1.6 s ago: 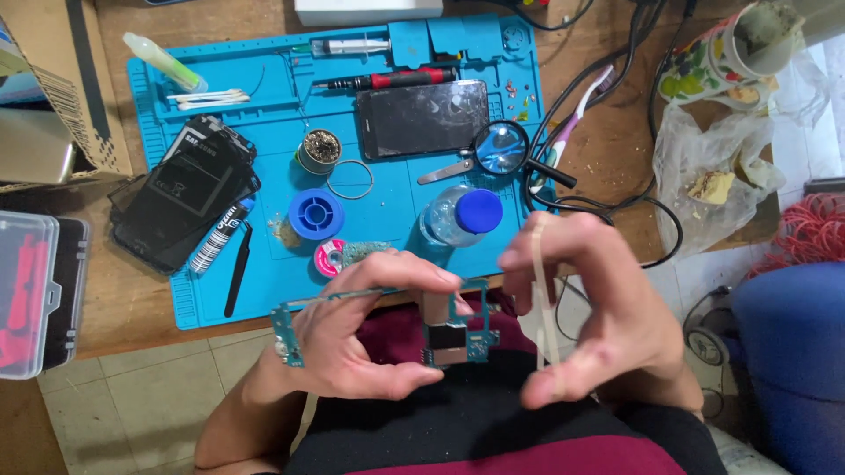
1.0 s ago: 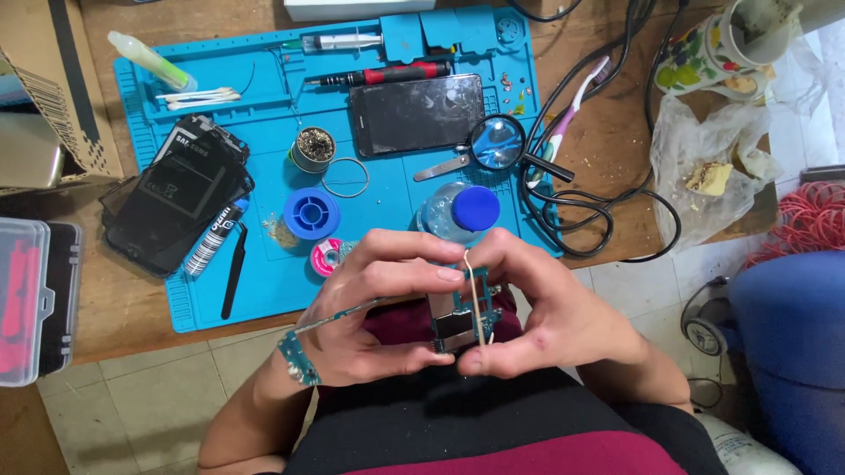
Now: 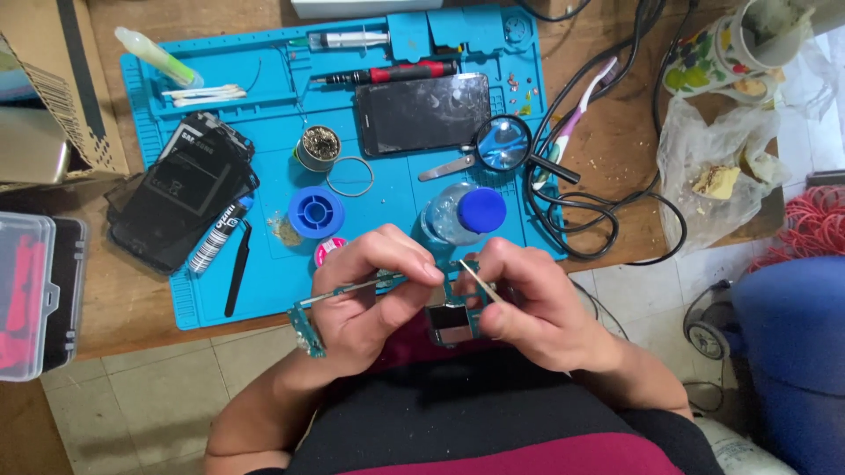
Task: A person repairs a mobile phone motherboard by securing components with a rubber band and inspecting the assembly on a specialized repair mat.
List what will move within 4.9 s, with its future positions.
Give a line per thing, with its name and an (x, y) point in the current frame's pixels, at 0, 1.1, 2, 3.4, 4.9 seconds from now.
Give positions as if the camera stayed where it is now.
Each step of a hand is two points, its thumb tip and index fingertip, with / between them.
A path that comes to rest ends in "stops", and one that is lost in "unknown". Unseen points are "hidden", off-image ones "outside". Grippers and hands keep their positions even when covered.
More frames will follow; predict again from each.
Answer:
green phone motherboard: (449, 314) (448, 348) (455, 338) (472, 350) (466, 374)
beige rubber band: (481, 282) (463, 305) hidden (469, 284) (486, 327)
left hand: (421, 289)/(430, 282) (441, 302)/(442, 308) (443, 300)/(456, 276) (463, 311)/(459, 300) (480, 311)/(468, 296)
right hand: (487, 315)/(481, 299) (465, 320)/(473, 318) (472, 308)/(512, 279) (478, 319)/(506, 296) (494, 304)/(495, 291)

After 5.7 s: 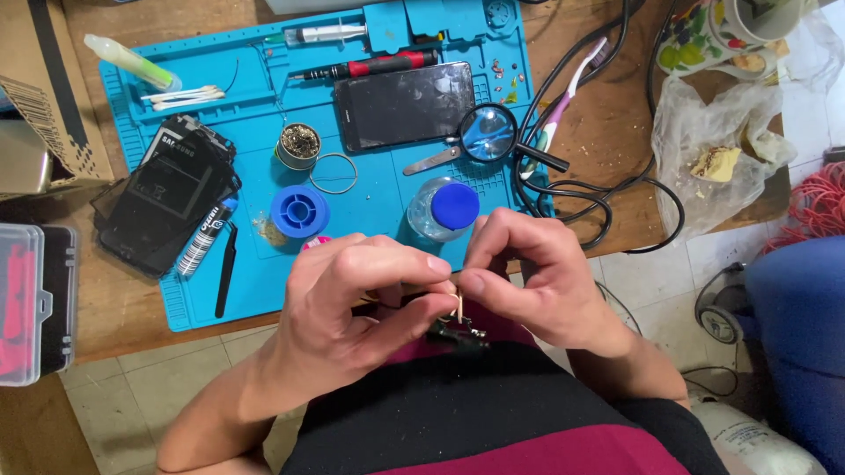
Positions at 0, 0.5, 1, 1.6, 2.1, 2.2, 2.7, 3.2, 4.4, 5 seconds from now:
green phone motherboard: (456, 334) (460, 340) (446, 314) (454, 242) (448, 235) (447, 233) (442, 225) (418, 295) (451, 270) (455, 290)
beige rubber band: (458, 303) (462, 293) (454, 269) (460, 242) (465, 216) (464, 219) (442, 213) (429, 192) hidden (473, 244)
clear plastic bottle with blue cap: (442, 210) (442, 210) (442, 210) (442, 210) (455, 197) (457, 194) (436, 194) (444, 218) stops
left hand: (455, 306)/(433, 272) (467, 300)/(449, 257) (437, 268)/(446, 227) (434, 218)/(472, 177) (444, 230)/(451, 230) (450, 236)/(446, 236) (431, 237)/(416, 233) (400, 192)/(343, 176) (441, 226)/(474, 202) (450, 224)/(485, 179)
right hand: (457, 275)/(475, 281) (467, 279)/(473, 294) (461, 275)/(475, 280) (473, 231)/(482, 232) (485, 220)/(492, 216) (485, 220)/(490, 212) (472, 202)/(475, 194) (463, 196)/(468, 191) (479, 254)/(488, 270) (489, 260)/(514, 284)

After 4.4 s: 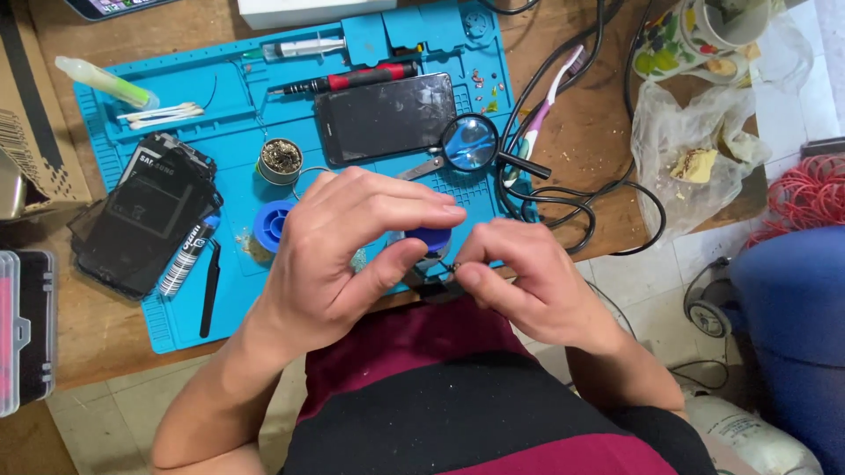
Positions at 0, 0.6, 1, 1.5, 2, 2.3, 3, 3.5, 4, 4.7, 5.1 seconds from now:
green phone motherboard: (436, 285) (441, 305) (443, 314) (422, 299) (413, 304) (406, 301) (460, 339) (454, 330) (432, 300) (465, 205) (432, 218)
beige rubber band: hidden (457, 257) (455, 267) (448, 265) (437, 269) (433, 273) (457, 276) (440, 267) (434, 236) (503, 162) (472, 178)
clear plastic bottle with blue cap: (425, 241) (425, 241) (425, 241) (422, 234) (411, 237) (416, 243) (440, 248) (420, 230) (384, 242) (372, 219) (395, 207)
left hand: (420, 246)/(454, 219) (429, 244)/(463, 195) (318, 230)/(332, 184) (405, 297)/(415, 209) (415, 277)/(410, 210) (418, 265)/(417, 213) (444, 286)/(429, 254) (429, 270)/(433, 264) (414, 233)/(419, 224) (411, 223)/(393, 188) (428, 291)/(411, 190)
right hand: (463, 268)/(472, 283) (472, 273)/(499, 296) (475, 276)/(473, 303) (481, 288)/(456, 296) (447, 291)/(456, 307) (431, 298)/(441, 299) (481, 304)/(484, 324) (478, 279)/(464, 308) (453, 256)/(445, 277) (518, 187)/(505, 181) (475, 218)/(485, 201)

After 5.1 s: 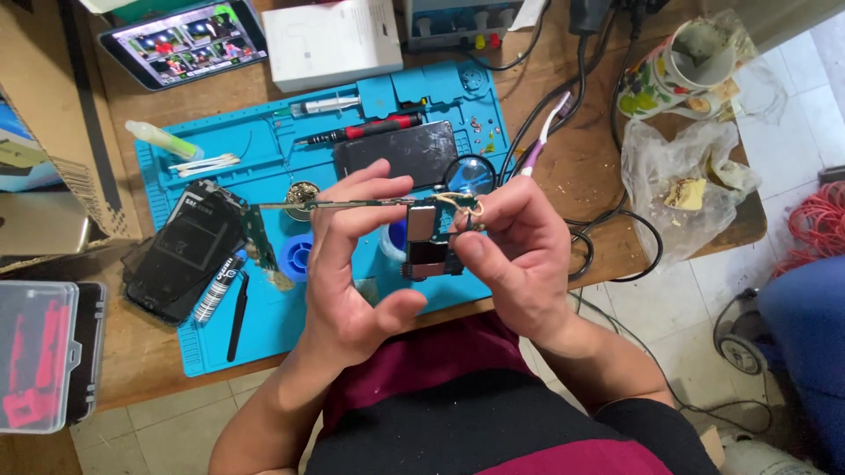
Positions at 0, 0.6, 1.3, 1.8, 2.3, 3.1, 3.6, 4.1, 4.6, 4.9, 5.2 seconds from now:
green phone motherboard: (429, 240) (379, 301) (375, 305) (387, 304) (365, 297) (332, 287) (323, 285) (325, 289) (332, 297) (338, 298) (349, 320)
beige rubber band: (462, 206) (422, 292) (414, 290) (438, 284) (551, 250) (508, 309) (525, 331) (552, 347) (540, 292) (558, 260) (472, 271)
left hand: (421, 298)/(409, 217) (359, 298)/(376, 299) (355, 306)/(371, 309) (371, 306)/(374, 316) (347, 299)/(352, 298) (321, 294)/(318, 274) (308, 284)/(316, 279) (310, 295)/(319, 307) (316, 302)/(333, 305) (321, 302)/(348, 302) (336, 321)/(332, 335)
right hand: (465, 240)/(475, 226) (440, 300)/(443, 295) (486, 271)/(439, 228) (444, 286)/(457, 272) (497, 235)/(527, 199) (479, 296)/(492, 288) (507, 315)/(517, 317) (515, 345)/(536, 337) (552, 297)/(552, 309) (590, 283)/(564, 288) (465, 309)/(451, 253)

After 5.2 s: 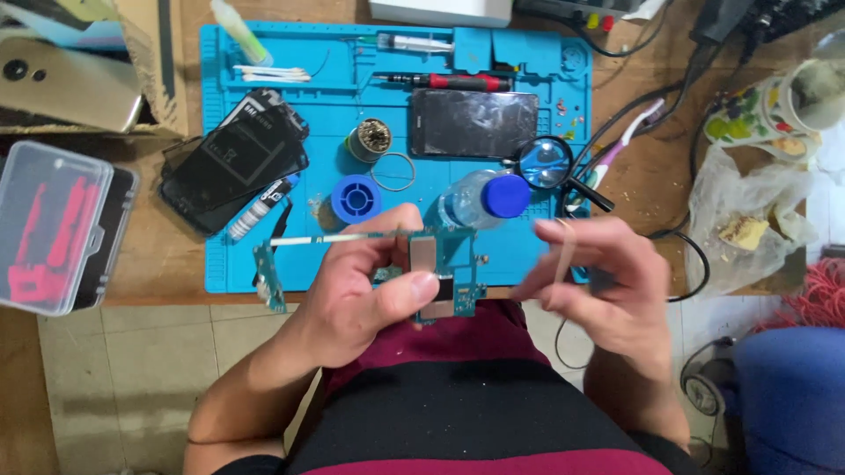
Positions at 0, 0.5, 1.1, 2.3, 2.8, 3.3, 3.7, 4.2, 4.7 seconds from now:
green phone motherboard: (438, 277) (456, 286) (465, 282) (379, 211) (381, 221) (368, 193) (385, 201) (396, 209) (412, 236)
beige rubber band: (564, 257) (496, 308) (474, 298) (425, 239) (428, 246) (401, 233) (435, 267) (459, 220) (424, 240)
left hand: (432, 275)/(412, 288) (458, 301)/(441, 305) (455, 289)/(446, 304) (365, 209)/(366, 204) (363, 219)/(368, 209) (356, 205)/(357, 190) (366, 206)/(385, 194) (378, 209)/(374, 207) (398, 227)/(407, 219)
right hand: (545, 294)/(547, 234) (487, 387)/(471, 233) (475, 368)/(457, 240) (480, 347)/(462, 311) (482, 340)/(465, 311) (440, 310)/(446, 293) (501, 397)/(492, 375) (534, 346)/(519, 287) (455, 286)/(457, 280)

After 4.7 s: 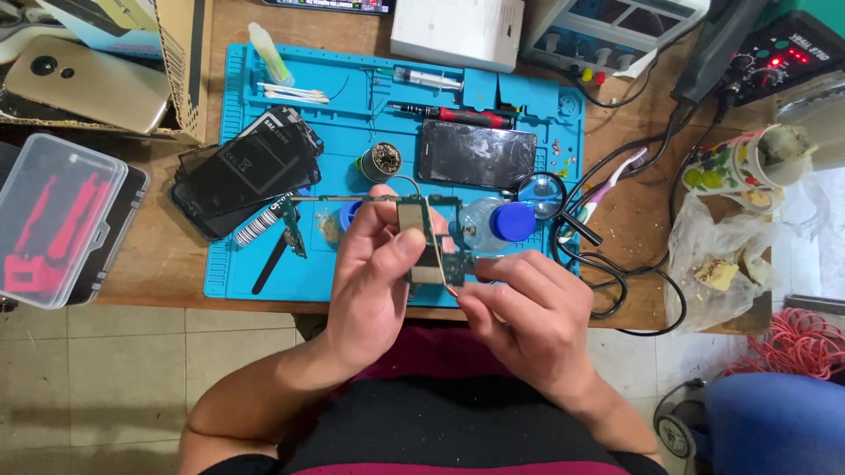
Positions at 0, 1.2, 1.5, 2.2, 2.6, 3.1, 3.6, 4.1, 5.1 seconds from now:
green phone motherboard: (428, 245) (484, 372) (477, 325) (472, 299) (475, 287) (470, 298) (490, 299) (482, 311) (501, 324)
beige rubber band: (437, 251) (503, 339) (482, 323) (472, 301) (486, 289) (488, 285) (499, 304) (497, 311) (513, 314)
left hand: (416, 236)/(422, 230) (482, 350)/(466, 365) (467, 319)/(455, 320) (466, 305)/(458, 301) (478, 300)/(463, 295) (480, 299)/(461, 306) (481, 301)/(463, 301) (471, 296)/(459, 301) (504, 323)/(504, 297)
right hand: (464, 296)/(463, 292) (541, 315)/(517, 312) (519, 293)/(514, 304) (564, 307)/(552, 275) (477, 326)/(506, 276) (500, 278)/(500, 276) (523, 306)/(511, 299) (553, 275)/(484, 260) (536, 291)/(527, 288)

